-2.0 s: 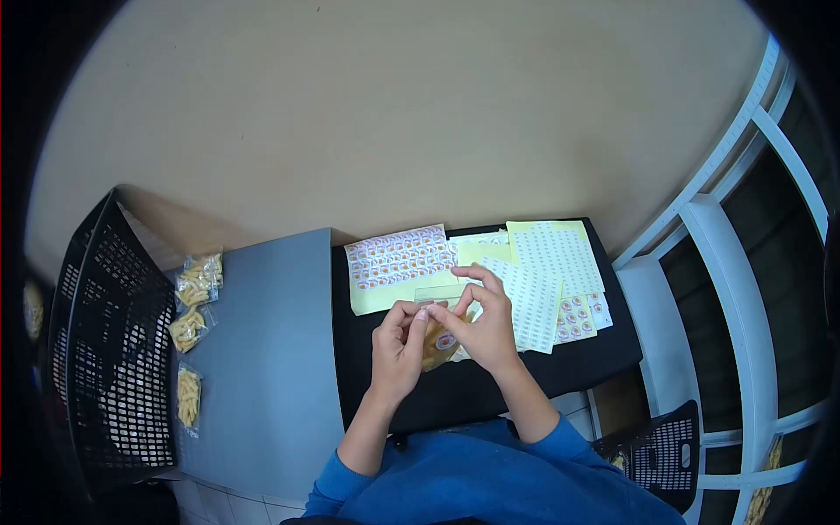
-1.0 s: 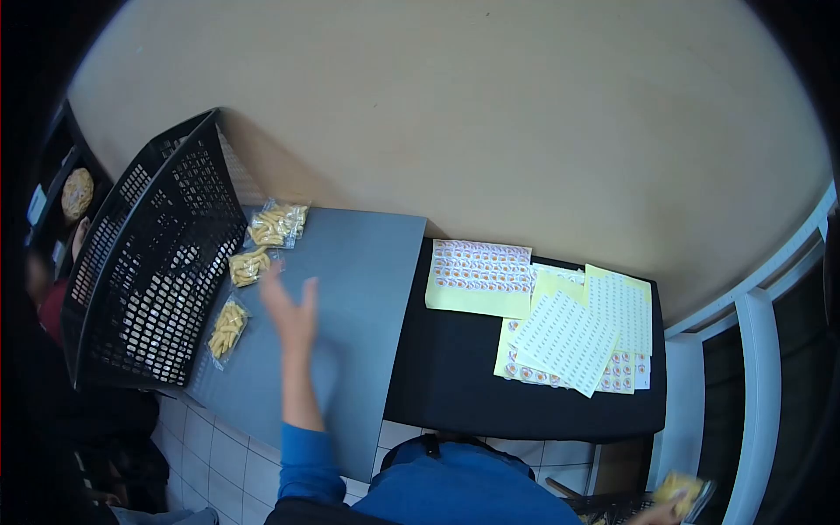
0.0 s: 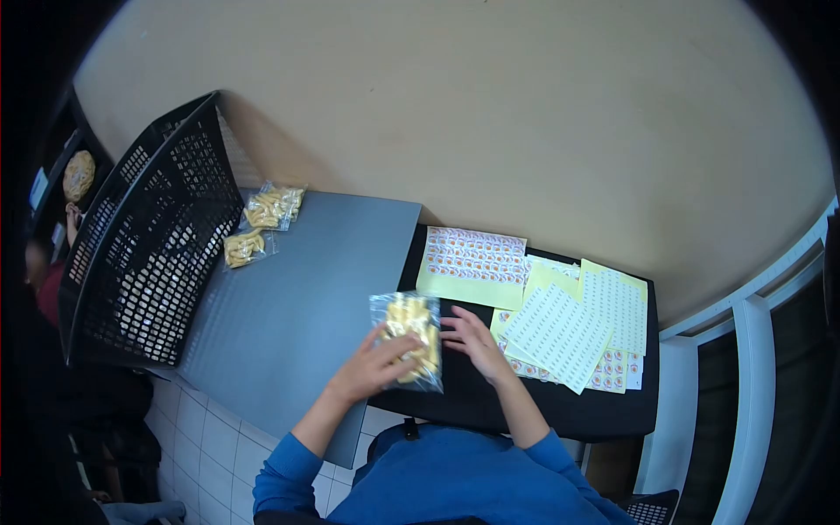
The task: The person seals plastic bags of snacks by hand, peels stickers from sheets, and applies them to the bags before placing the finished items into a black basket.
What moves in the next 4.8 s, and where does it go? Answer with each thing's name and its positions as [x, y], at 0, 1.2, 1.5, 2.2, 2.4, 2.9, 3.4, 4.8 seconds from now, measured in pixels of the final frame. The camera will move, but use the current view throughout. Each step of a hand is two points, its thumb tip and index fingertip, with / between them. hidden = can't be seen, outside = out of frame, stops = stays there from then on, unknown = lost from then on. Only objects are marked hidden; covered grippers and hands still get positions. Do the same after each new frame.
clear bag of yellow snack sticks: [408, 339] [456, 381] [444, 388] [417, 361] [419, 350] [440, 304] [458, 284] [473, 279]
left hand: [400, 370]/[417, 362] [468, 368]/[454, 330] [452, 369]/[427, 321] [433, 341]/[394, 270] [434, 326]/[393, 259] [457, 282]/[417, 230] [467, 264]/[423, 214] [447, 248]/[448, 243]
right hand: [460, 320]/[450, 308] [481, 371]/[485, 365] [462, 371]/[469, 369] [446, 341]/[450, 334] [446, 329]/[445, 322] [467, 284]/[471, 280] [492, 264]/[492, 264] [528, 262]/[515, 259]

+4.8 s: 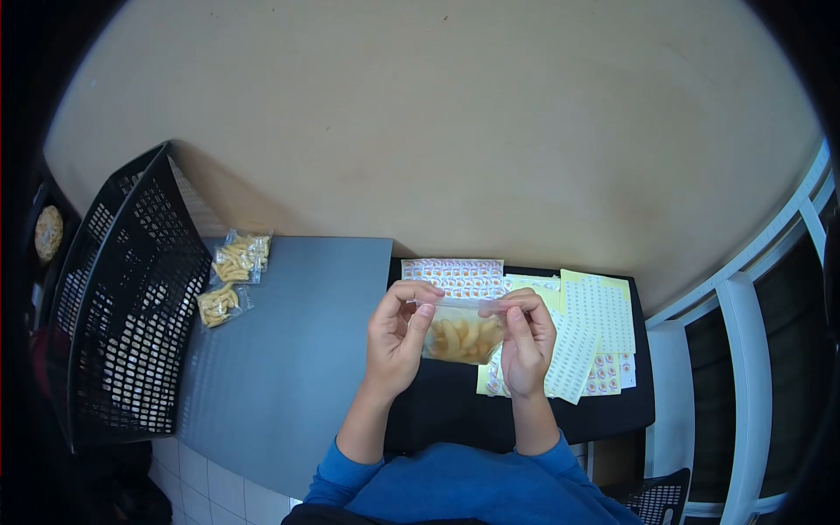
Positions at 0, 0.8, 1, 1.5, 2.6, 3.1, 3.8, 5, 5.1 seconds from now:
clear bag of yellow snack sticks: [462, 333] [454, 334] [457, 337] [463, 345] [460, 393] [460, 393] [460, 393] [460, 379] [461, 378]
sheet of small white labels: [564, 352] [564, 352] [564, 352] [564, 352] [546, 341] [555, 342] [543, 329] [538, 345] [538, 341]
left hand: [431, 306]/[431, 300] [445, 315]/[442, 311] [448, 320]/[447, 312] [462, 325]/[459, 320] [502, 364]/[496, 338] [524, 337]/[512, 312] [528, 327]/[527, 316] [460, 394]/[443, 356] [463, 394]/[450, 357]
right hand: [516, 307]/[502, 306] [468, 316]/[471, 322] [468, 316]/[471, 321] [472, 327]/[476, 328] [535, 315]/[547, 292] [552, 304]/[550, 280] [538, 317]/[536, 304] [556, 312]/[569, 285] [559, 304]/[571, 283]

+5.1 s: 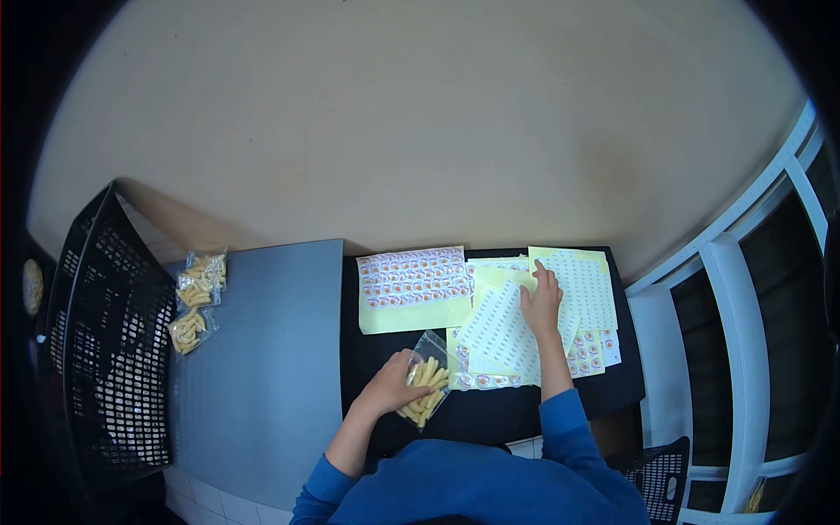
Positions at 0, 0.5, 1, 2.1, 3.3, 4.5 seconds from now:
clear bag of yellow snack sticks: [425, 381] [430, 354] [424, 364] [401, 354] [312, 307] [391, 404]
sheet of small white labels: [509, 328] [482, 370] stops
sheet of round pink-orange stickers: [413, 289] [413, 289] [413, 289] [413, 289] [413, 289] [400, 246]
left hand: [432, 394]/[415, 357] [440, 372]/[429, 323] [440, 382]/[428, 325] [405, 327]/[398, 322] [287, 292]/[277, 282] [346, 299]/[359, 275]
right hand: [528, 286]/[539, 263] [457, 308]/[458, 304] [440, 316]/[441, 312] [415, 327]/[409, 260] [435, 331]/[434, 296] [465, 312]/[453, 304]

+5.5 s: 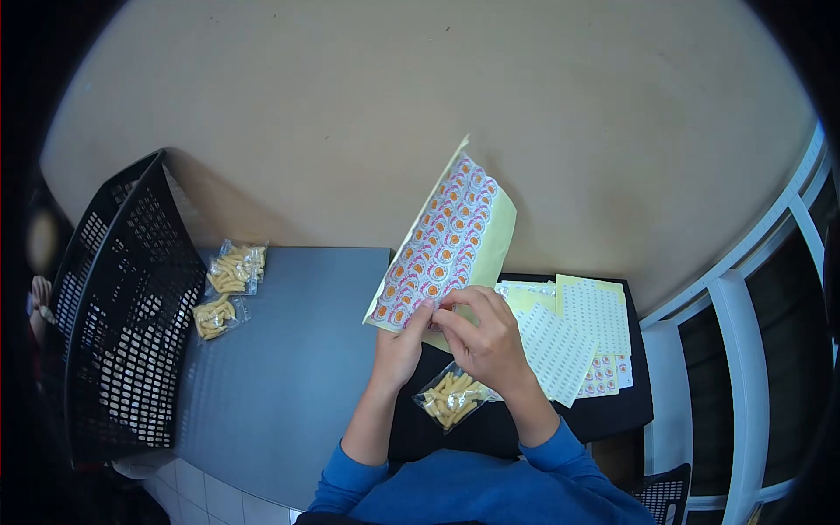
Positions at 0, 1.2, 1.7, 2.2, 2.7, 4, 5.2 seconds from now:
sheet of round pink-orange stickers: [444, 249] [428, 247] [469, 262] [435, 292] [445, 302] [458, 296] hidden
round pink-orange sticker: hidden [433, 332] [453, 323] [449, 296] [458, 296] stops
left hand: [422, 300]/[425, 280] [404, 296]/[403, 275] [459, 357]/[434, 278] [441, 325]/[428, 291] [449, 334]/[439, 312] [435, 321]/[423, 311] unknown
right hand: [448, 326]/[439, 313] [443, 342]/[445, 337] [454, 333]/[461, 321] [465, 323]/[479, 310] [460, 321]/[466, 307] [457, 312]/[460, 310] [472, 299]/[464, 301]

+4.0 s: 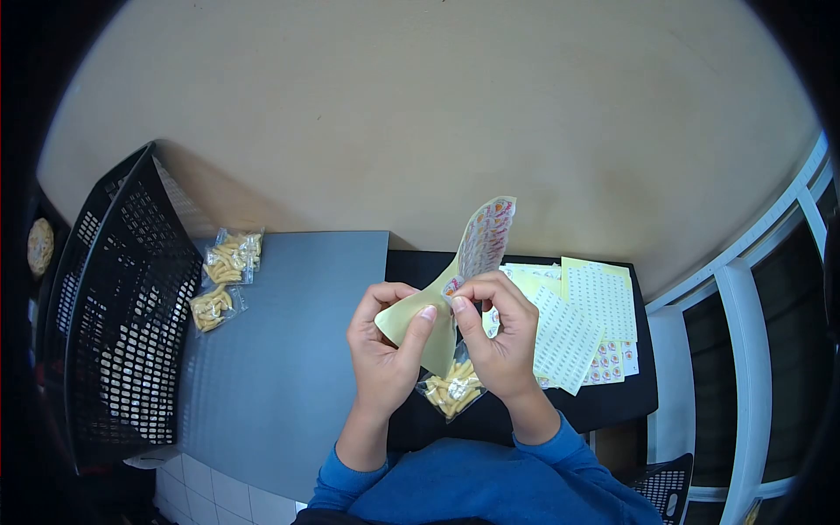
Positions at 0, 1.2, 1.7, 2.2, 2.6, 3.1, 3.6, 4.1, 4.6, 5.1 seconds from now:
clear bag of yellow snack sticks: [455, 386] [455, 386] [455, 386] [455, 386] [455, 386] [455, 369] [460, 355] [456, 350] [462, 354] [473, 365]
round pink-orange sticker: [454, 287] [457, 286] [468, 279] [553, 275] [581, 287] [529, 332] [469, 365] [464, 361] [467, 360] [480, 373]
right hand: [455, 300]/[459, 297] [472, 286]/[463, 287] [490, 274]/[476, 277] [569, 277]/[550, 276] [600, 292]/[581, 283] [537, 340]/[533, 340] [479, 371]/[479, 367] [473, 374]/[471, 363] [466, 368]/[465, 343] [480, 381]/[481, 350]

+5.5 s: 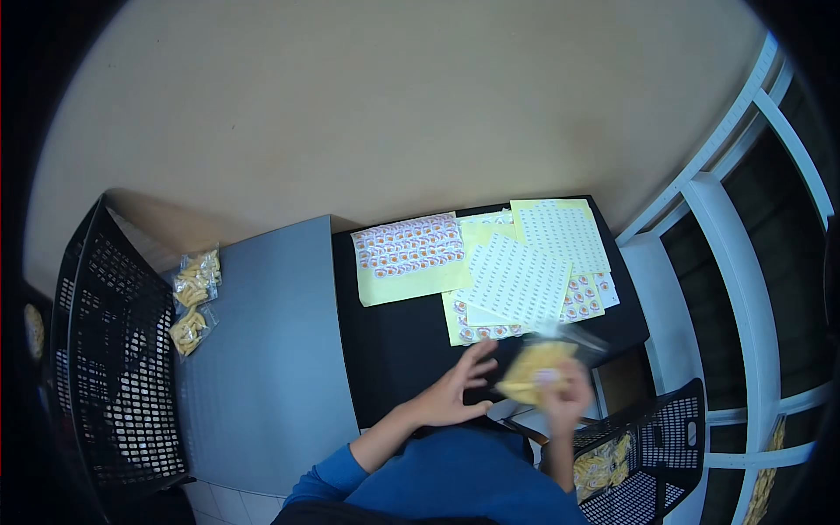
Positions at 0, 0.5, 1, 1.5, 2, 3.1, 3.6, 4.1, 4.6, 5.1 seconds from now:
clear bag of yellow snack sticks: [190, 331] [188, 331] [218, 341] [321, 334] [416, 309] [420, 358] [421, 356] [421, 350] [421, 353] [415, 354]
left hand: [484, 397]/[483, 338] [222, 324]/[192, 315] [252, 358]/[221, 347] [324, 360]/[304, 329] [411, 294]/[393, 251] [422, 344]/[384, 331] [418, 352]/[404, 308] [402, 335]/[368, 291] [394, 333]/[369, 299] [400, 334]/[378, 300]
right hand: [548, 384]/[561, 369] [632, 460]/[635, 466] [655, 345]/[665, 340] [399, 327]/[396, 292] [426, 278]/[422, 267] [430, 339]/[434, 335] [427, 349]/[429, 343] [427, 329]/[425, 327] [433, 327]/[431, 321] [414, 329]/[415, 328]

